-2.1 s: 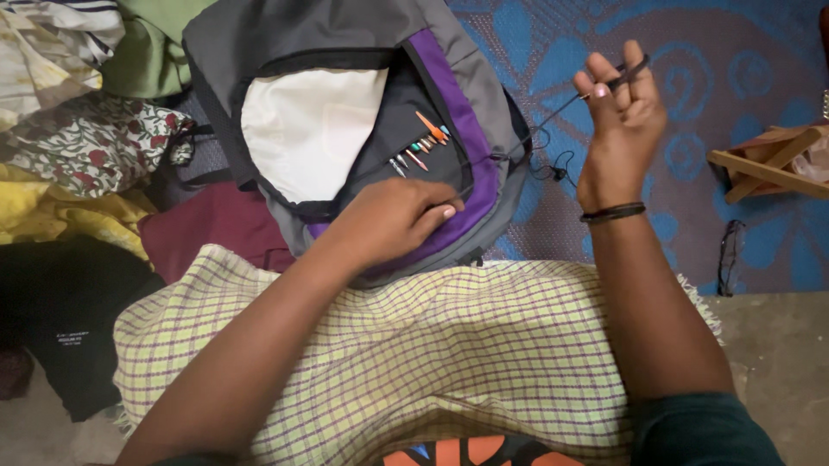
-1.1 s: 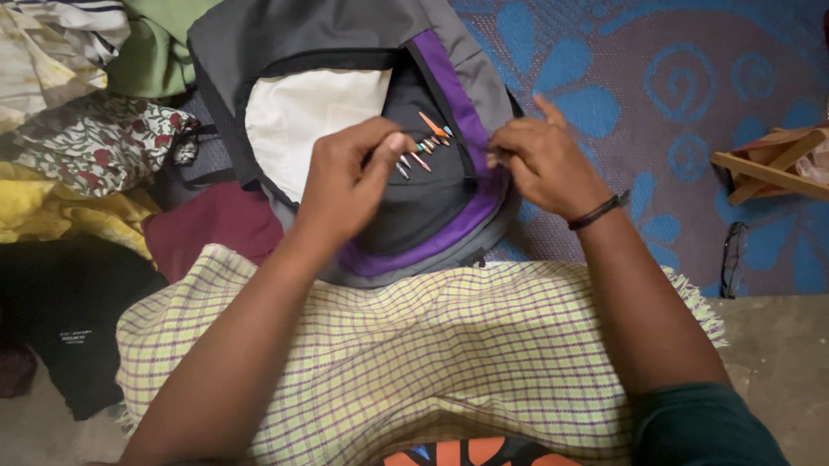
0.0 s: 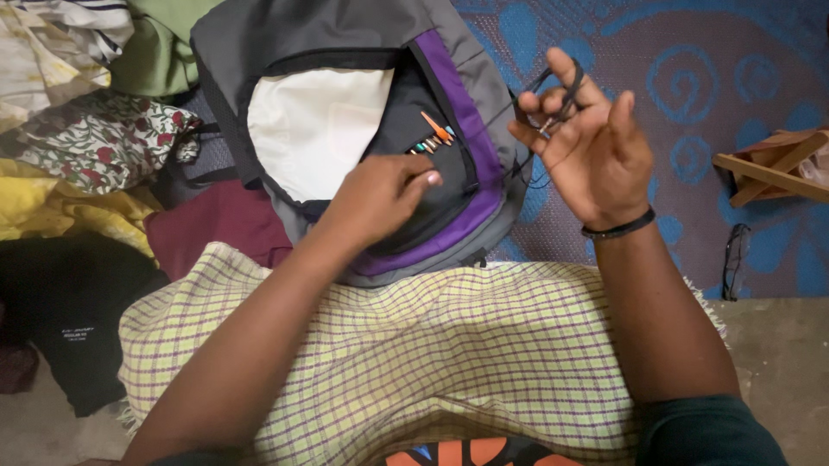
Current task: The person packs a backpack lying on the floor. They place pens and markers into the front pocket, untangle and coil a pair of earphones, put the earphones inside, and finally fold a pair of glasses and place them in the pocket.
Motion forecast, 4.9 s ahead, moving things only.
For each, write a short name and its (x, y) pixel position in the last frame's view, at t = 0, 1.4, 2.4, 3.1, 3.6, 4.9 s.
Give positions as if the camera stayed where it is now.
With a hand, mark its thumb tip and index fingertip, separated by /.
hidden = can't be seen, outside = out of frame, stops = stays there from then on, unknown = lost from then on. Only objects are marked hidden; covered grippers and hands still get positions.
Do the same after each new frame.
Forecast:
black wired earphones: (544, 114) (528, 110) (425, 149) (533, 115) (605, 78) (657, 63)
left hand: (436, 179)/(432, 174) (445, 189)/(437, 192) (345, 105)/(347, 127) (375, 131)/(370, 144) (397, 168)/(395, 178) (425, 165)/(406, 175)
right hand: (630, 94)/(553, 69) (548, 114)/(549, 62) (470, 184)/(501, 178) (667, 119)/(579, 154) (755, 108)/(652, 99) outside/(776, 57)

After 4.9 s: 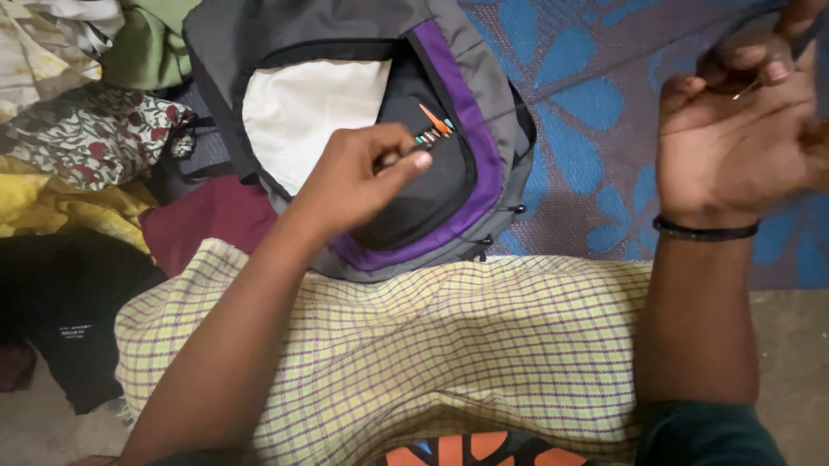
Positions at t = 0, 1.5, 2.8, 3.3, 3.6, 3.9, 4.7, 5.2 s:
black wired earphones: (661, 49) (564, 74) (502, 127) (492, 167) (524, 158) (540, 105) (500, 108) (481, 122)
left hand: (422, 158)/(404, 169) (324, 93)/(315, 115) (439, 154)/(466, 213) (360, 91)/(369, 122) (407, 124)/(409, 149) (451, 177)/(448, 203) (441, 174)/(428, 180) (418, 149)/(416, 159)
right hand: outside/(785, 42) outside (505, 127)/(502, 140) (490, 173)/(491, 195) (563, 170)/(524, 184) (624, 128)/(543, 82) (494, 149)/(506, 70) (456, 183)/(469, 108)

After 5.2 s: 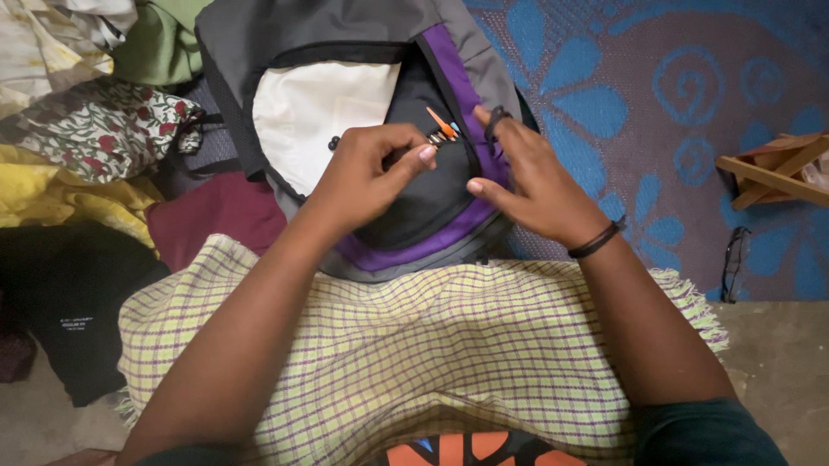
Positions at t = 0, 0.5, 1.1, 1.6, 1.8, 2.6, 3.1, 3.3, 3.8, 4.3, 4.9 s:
black wired earphones: (492, 127) (476, 151) (498, 163) (542, 113) (558, 89) (558, 91) (553, 94) (551, 95) (482, 144) (503, 188) (527, 118)
left hand: (430, 151)/(427, 161) (424, 141)/(421, 153) (422, 141)/(419, 155) (443, 169)/(443, 178) (451, 183)/(445, 192) (443, 173)/(440, 185) (446, 173)/(442, 188) (445, 174)/(441, 188) (434, 161)/(434, 173) (427, 148)/(425, 163) (466, 193)/(457, 209)
right hand: (465, 186)/(480, 113) (465, 192)/(474, 158) (528, 174)/(491, 188) (630, 129)/(536, 80) (633, 116)/(581, 48) (570, 125)/(592, 52) (543, 132)/(584, 54) (534, 136)/(575, 58) (472, 189)/(478, 151) (547, 189)/(487, 212) (616, 130)/(518, 82)

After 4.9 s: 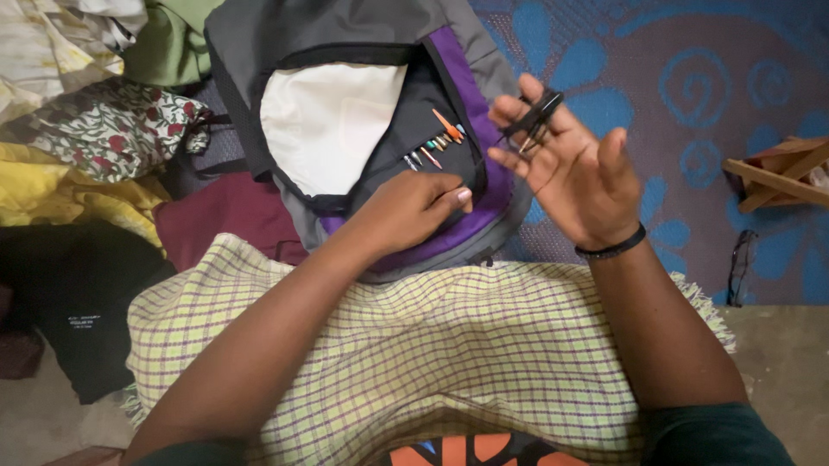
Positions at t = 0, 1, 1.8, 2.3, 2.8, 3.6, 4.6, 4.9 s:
black wired earphones: (531, 119) (471, 192) (517, 159) (500, 137) (460, 157) (461, 182) (455, 172) (456, 174)
left hand: (469, 194)/(460, 210) (441, 169)/(431, 179) (449, 171)/(443, 191) (457, 185)/(451, 202) (446, 179)/(448, 170) (471, 189)/(463, 184) (455, 193)/(459, 176) (457, 193)/(458, 177)
right hand: (620, 132)/(522, 83) (478, 203)/(465, 209) (628, 140)/(499, 168) (576, 163)/(490, 111) (459, 212)/(456, 167) (466, 202)/(461, 217) (473, 171)/(463, 197) (467, 181)/(462, 193)

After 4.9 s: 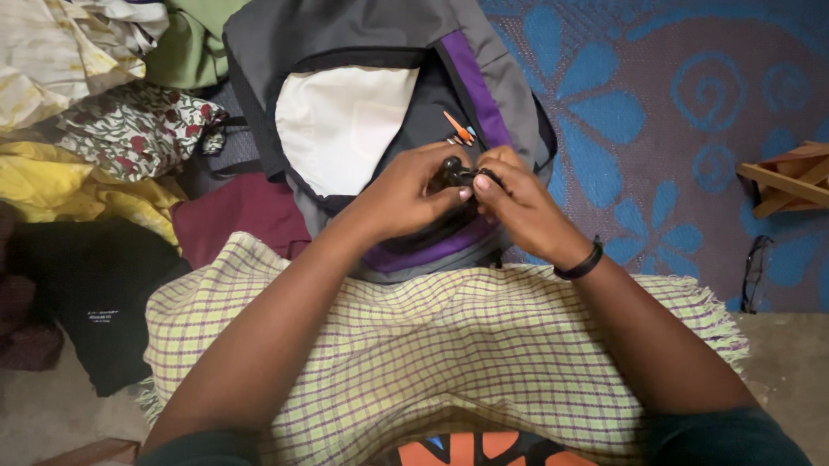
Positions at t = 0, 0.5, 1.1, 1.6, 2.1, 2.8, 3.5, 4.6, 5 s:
black wired earphones: (465, 173) (460, 184) (465, 169) (475, 160) (487, 155) (464, 165) (467, 171) (398, 190) (393, 196)
left hand: (466, 193)/(467, 177) (427, 198)/(421, 179) (372, 197)/(369, 189) (369, 173)/(370, 164) (446, 208)/(451, 154) (454, 178)/(464, 189) (398, 174)/(378, 166) (378, 162)/(376, 163) (379, 160)/(377, 162)
right hand: (476, 181)/(471, 193) (470, 193)/(475, 180) (472, 183)/(482, 164) (481, 170)/(482, 159) (508, 160)/(500, 171) (473, 178)/(475, 161) (476, 175)/(482, 160) (420, 201)/(412, 194) (412, 200)/(404, 180)

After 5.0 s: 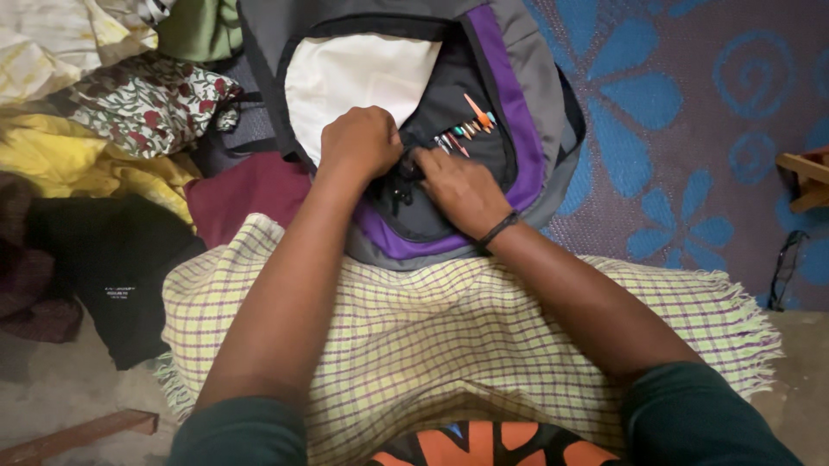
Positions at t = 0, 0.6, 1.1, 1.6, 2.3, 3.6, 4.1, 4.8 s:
black wired earphones: (405, 176) (404, 179) (398, 182) (405, 176) (403, 186) (407, 180) (444, 139) (448, 159)
right hand: (426, 181)/(418, 160) (425, 171)/(410, 149) (420, 178)/(405, 162) (418, 169)/(420, 161) (423, 173)/(409, 153) (415, 179)/(414, 170) (455, 135)/(449, 119) (457, 150)/(446, 152)

